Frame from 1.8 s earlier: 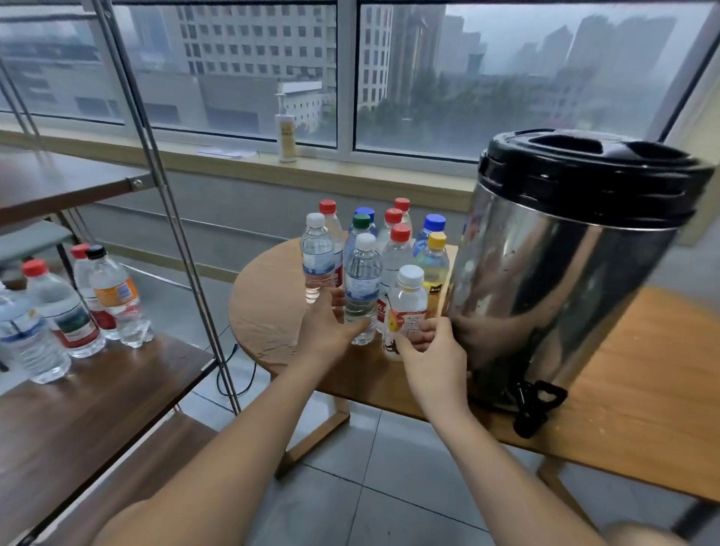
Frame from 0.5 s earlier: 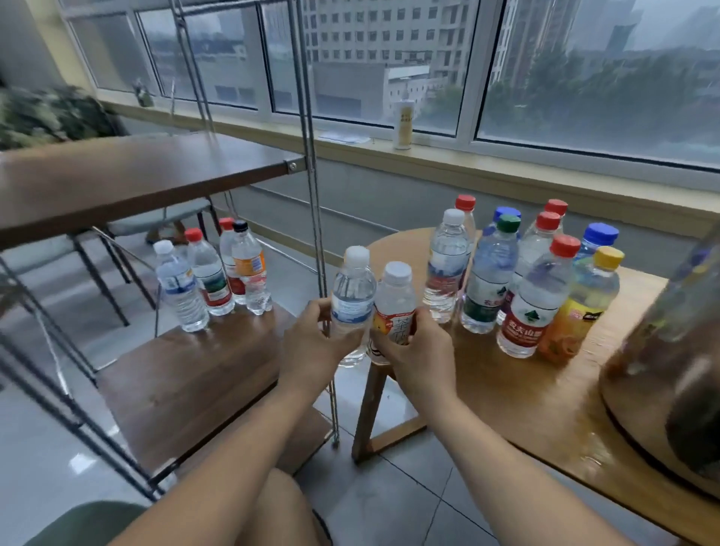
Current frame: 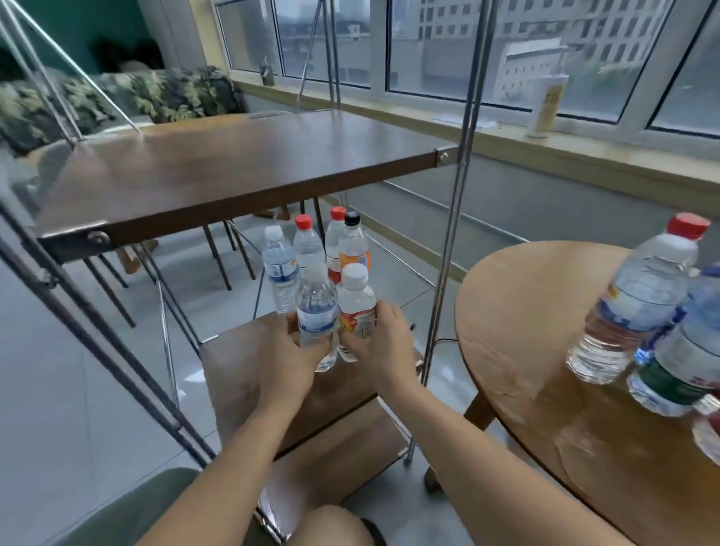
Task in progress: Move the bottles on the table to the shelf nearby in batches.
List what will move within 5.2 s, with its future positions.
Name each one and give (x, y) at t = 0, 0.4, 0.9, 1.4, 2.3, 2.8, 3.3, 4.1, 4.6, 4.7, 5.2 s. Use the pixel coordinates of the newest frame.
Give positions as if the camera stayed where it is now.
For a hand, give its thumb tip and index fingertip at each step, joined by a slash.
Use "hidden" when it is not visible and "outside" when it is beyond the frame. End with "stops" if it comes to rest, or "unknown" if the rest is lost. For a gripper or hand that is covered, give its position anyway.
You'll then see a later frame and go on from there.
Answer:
white-capped water bottle with blue label: (317, 316) (265, 303) (247, 279) (250, 285) stops
short white-capped bottle with red and white label: (356, 312) (323, 298) (322, 286) stops
red-capped water bottle with red and white label: outside outside outside outside outside outside outside (462, 356) (290, 325) (271, 319) (222, 302)
yellow-capped bottle with yellow and orange label: outside outside outside outside outside outside outside (513, 348) (339, 326) (322, 321) (296, 298)
left hand: (335, 336)/(308, 317) (283, 314)/(255, 312) (268, 300)/(237, 291) (314, 303)/(288, 298) (692, 407)/(645, 354) outside outside (482, 390)/(441, 348) (315, 346)/(279, 328) (298, 336)/(265, 329) (250, 315)/(209, 316)
right hand: (341, 330)/(363, 312) (314, 316)/(332, 292) (331, 305)/(340, 304) (341, 306)/(366, 318) outside outside outside (492, 363)/(516, 354) (322, 339)/(342, 322) (305, 329)/(323, 322) (293, 315)/(310, 297)

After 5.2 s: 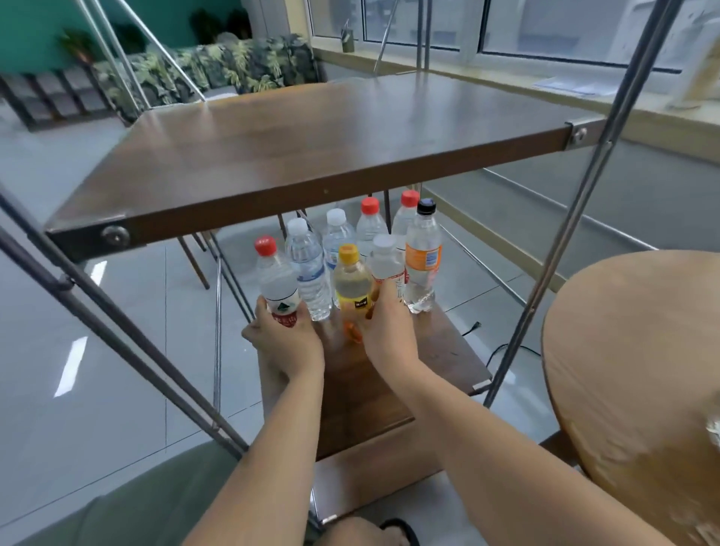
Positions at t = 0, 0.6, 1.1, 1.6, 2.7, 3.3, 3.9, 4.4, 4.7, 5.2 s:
white-capped water bottle with blue and red label: outside outside outside outside (631, 381) (359, 337) (284, 303) stops
green-capped water bottle: outside outside outside outside outside (404, 331) (324, 297) (318, 294) stops
left hand: (305, 302)/(265, 298) (316, 312)/(287, 309) (480, 345)/(457, 324) outside (661, 438)/(614, 362) (377, 362)/(348, 331) (303, 322)/(270, 306) (310, 328)/(274, 319) (407, 337)/(388, 321) outside
right hand: (349, 310)/(369, 292) (358, 312)/(372, 307) (508, 371)/(530, 360) outside (689, 457)/outside (383, 364)/(410, 336) (320, 327)/(339, 308) (338, 337)/(347, 312) (451, 360)/(457, 337) outside

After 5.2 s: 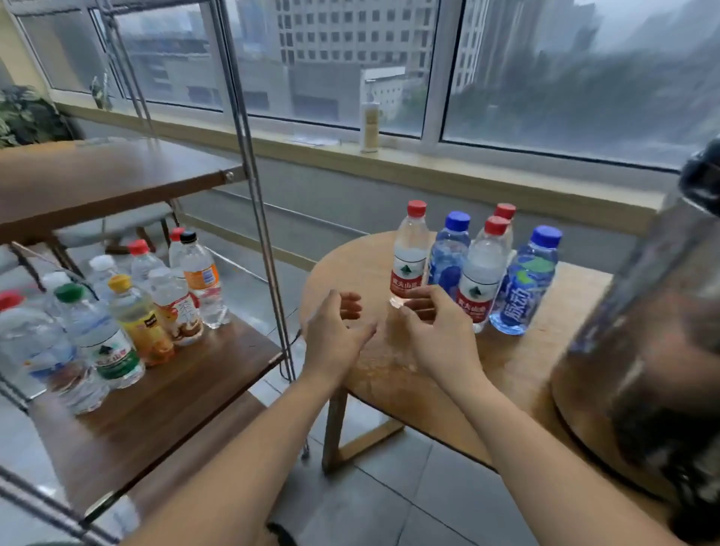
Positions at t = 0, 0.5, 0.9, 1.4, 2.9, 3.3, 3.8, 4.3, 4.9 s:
red-capped water bottle with red and white label: (409, 254) (409, 254) (408, 257) (354, 294) (187, 307) stops
red-capped water bottle with red and white label: (481, 274) (481, 274) (482, 274) (396, 294) (220, 292) stops
blue drink bottle with blue cap: (449, 257) (449, 257) (449, 257) (449, 257) (449, 257) (449, 257) (449, 257) (449, 257) (432, 278)
blue drink bottle with blue cap: (525, 281) (525, 281) (525, 281) (525, 281) (525, 281) (525, 281) (525, 281) (525, 281) (501, 289)
left hand: (378, 317)/(359, 299) (425, 280)/(387, 251) (427, 277)/(398, 256) (373, 315)/(339, 284) (209, 318)/(173, 310) (242, 312)/(220, 306) (403, 308)/(381, 294) (462, 292)/(425, 260) (446, 301)/(420, 276)
right hand: (403, 306)/(407, 296) (471, 307)/(499, 294) (460, 296)/(491, 283) (380, 320)/(405, 298) (221, 315)/(235, 294) (247, 310)/(256, 299) (432, 296)/(438, 290) (503, 307)/(554, 300) (479, 303)/(514, 296)

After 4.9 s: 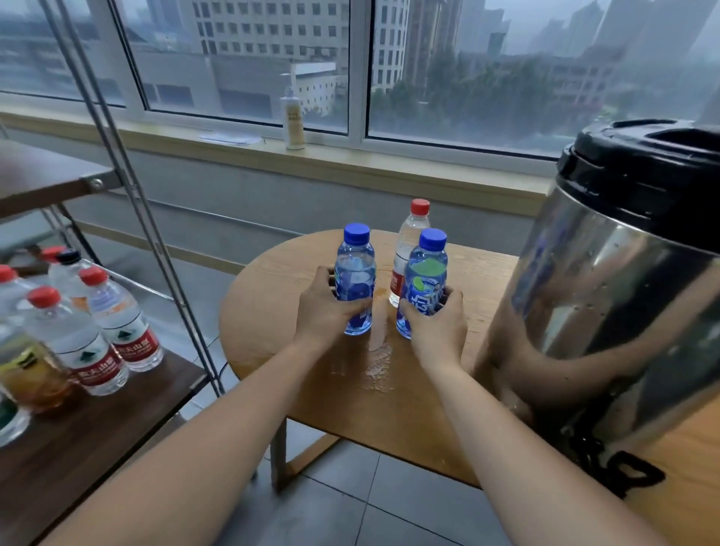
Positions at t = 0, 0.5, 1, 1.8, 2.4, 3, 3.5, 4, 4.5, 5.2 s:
blue drink bottle with blue cap: (356, 279) (195, 333) outside outside outside stops
blue drink bottle with blue cap: (423, 284) (259, 320) (79, 383) outside outside stops
red-capped water bottle with red and white label: (408, 250) (408, 250) (408, 250) (408, 250) (408, 250) (408, 250) (409, 254) (340, 267) (126, 344) (27, 386)
left hand: (371, 302)/(343, 279) (222, 357)/(178, 324) (46, 422)/outside outside outside (240, 355)/(219, 340) (262, 363)/(249, 347) (256, 356)/(237, 340) (155, 350)/(111, 316) (53, 386)/(3, 366)
right hand: (402, 300)/(435, 290) (241, 355)/(269, 320) (67, 422)/(92, 375) outside (23, 403)/(58, 371) (327, 285)/(346, 278) (389, 276)/(422, 260) (323, 287)/(352, 267) (133, 375)/(144, 343) (70, 411)/(86, 399)

